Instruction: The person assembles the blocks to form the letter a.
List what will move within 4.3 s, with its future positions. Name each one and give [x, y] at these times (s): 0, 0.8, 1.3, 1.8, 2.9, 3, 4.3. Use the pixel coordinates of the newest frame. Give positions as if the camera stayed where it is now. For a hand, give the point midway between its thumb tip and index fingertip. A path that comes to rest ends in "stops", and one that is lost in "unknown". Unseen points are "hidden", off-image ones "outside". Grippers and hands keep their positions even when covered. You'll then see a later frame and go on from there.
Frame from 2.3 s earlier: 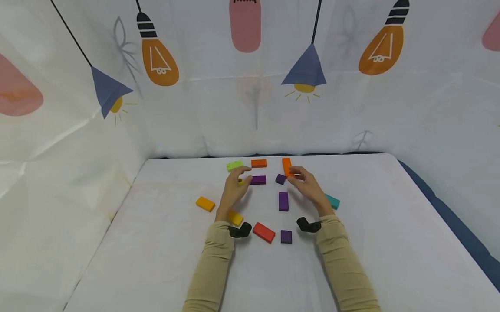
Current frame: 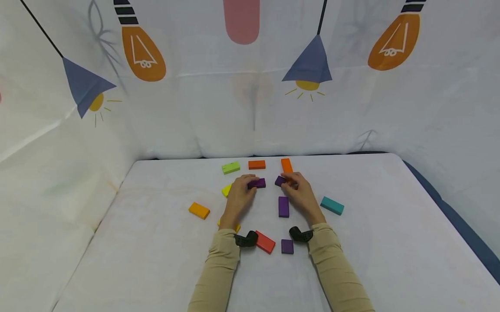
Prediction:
small purple square block: [280, 181] [280, 181] [279, 181] [278, 182] [274, 187] [273, 188] [269, 189]
right hand: [283, 181] [283, 182] [283, 182] [282, 183] [277, 188] [276, 188] [273, 189]

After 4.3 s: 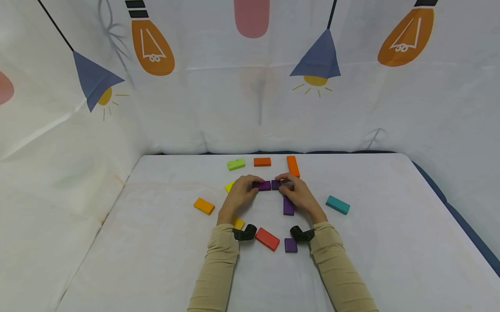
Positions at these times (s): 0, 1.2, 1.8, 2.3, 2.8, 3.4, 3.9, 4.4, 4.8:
left hand: [261, 186] [262, 186] [262, 186] [258, 177] [239, 182] [238, 186] [237, 185] [237, 188] [240, 189]

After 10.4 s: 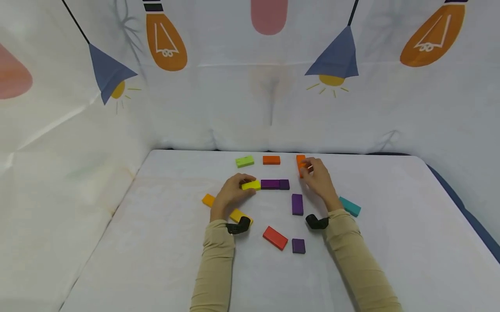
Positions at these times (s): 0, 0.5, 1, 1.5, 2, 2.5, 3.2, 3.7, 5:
long orange block: [301, 165] [302, 165] [302, 166] [300, 168] [300, 168] [297, 168] [293, 169] [292, 168] [285, 169]
right hand: [305, 166] [304, 163] [303, 164] [302, 168] [302, 166] [299, 167] [294, 165] [293, 164] [287, 165]

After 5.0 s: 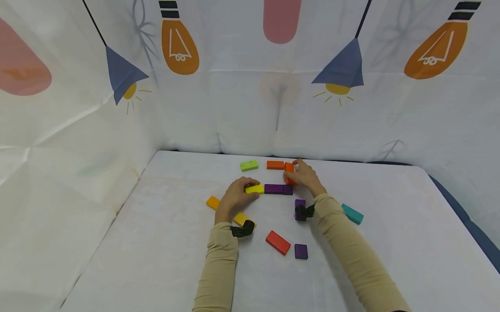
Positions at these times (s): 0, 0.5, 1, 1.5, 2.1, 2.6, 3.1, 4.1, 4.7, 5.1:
bright yellow block: hidden [254, 189] [255, 190] [255, 190] [255, 190] [255, 189] [257, 189] [261, 189] [268, 191] [268, 191]
right hand: [291, 170] [289, 170] [288, 170] [287, 170] [286, 171] [288, 170] [290, 184] stops

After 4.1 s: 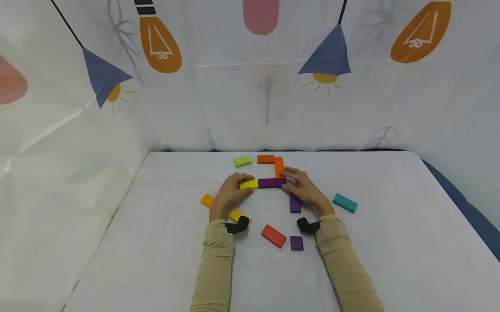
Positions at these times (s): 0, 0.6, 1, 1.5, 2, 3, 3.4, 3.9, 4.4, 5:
left hand: [254, 186] [270, 184] [270, 183] [270, 183] [253, 184] [258, 177] [265, 169] [264, 156] [267, 152] [273, 158]

